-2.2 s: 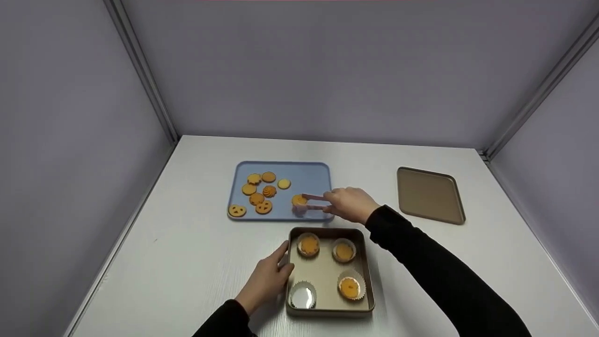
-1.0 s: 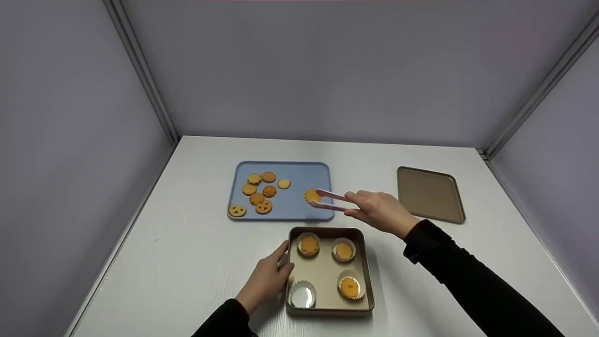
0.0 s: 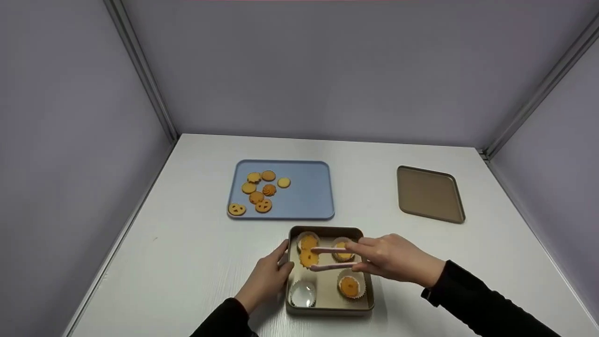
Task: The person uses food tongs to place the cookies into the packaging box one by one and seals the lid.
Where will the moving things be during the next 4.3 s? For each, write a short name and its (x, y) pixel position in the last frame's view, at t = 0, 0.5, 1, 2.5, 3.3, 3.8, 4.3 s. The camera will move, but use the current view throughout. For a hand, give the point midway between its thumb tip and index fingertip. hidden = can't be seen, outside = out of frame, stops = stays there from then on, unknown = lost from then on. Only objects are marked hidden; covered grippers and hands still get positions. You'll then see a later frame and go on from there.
pink-tipped food tongs: (345, 258) (339, 280) (337, 282) (337, 280) (338, 276) (341, 270) (347, 246)
round golden cookie: (309, 258) (304, 284) (303, 289) stops
right hand: (348, 261) (342, 281) (339, 283) (340, 282) (341, 277) (342, 271) (350, 250)

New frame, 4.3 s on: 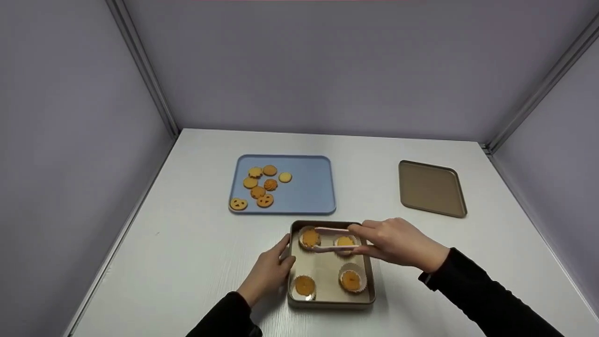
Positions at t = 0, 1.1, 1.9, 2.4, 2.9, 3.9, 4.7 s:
pink-tipped food tongs: (348, 240) (376, 197) (374, 205) (373, 207) (372, 206) (377, 212) (377, 212)
right hand: (352, 244) (380, 204) (376, 210) (376, 212) (373, 210) (411, 201) (418, 214)

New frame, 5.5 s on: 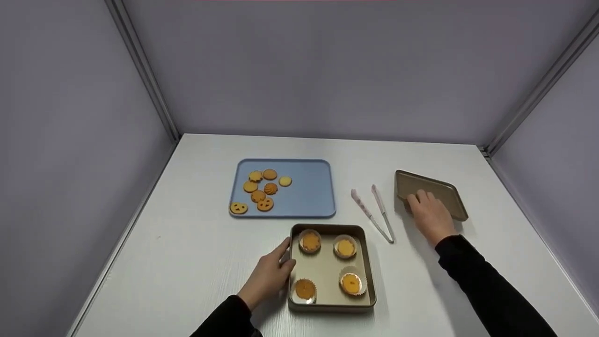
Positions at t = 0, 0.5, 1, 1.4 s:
square gold tin lid: (431, 194) (438, 191) (427, 175) (413, 176)
right hand: (413, 204) (424, 180) (434, 159) (426, 154)

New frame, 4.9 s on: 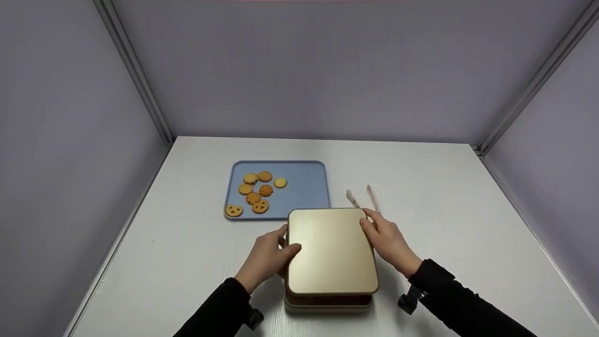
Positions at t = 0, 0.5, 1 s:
left hand: (293, 234) (297, 246) (294, 244)

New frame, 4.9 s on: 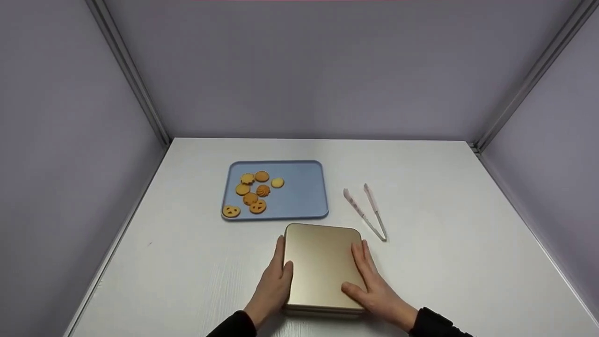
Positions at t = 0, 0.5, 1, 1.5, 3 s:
left hand: (286, 247) (301, 272) (304, 295) (298, 290) (300, 284)
right hand: (347, 261) (341, 284) (341, 296) (348, 294) (345, 288)

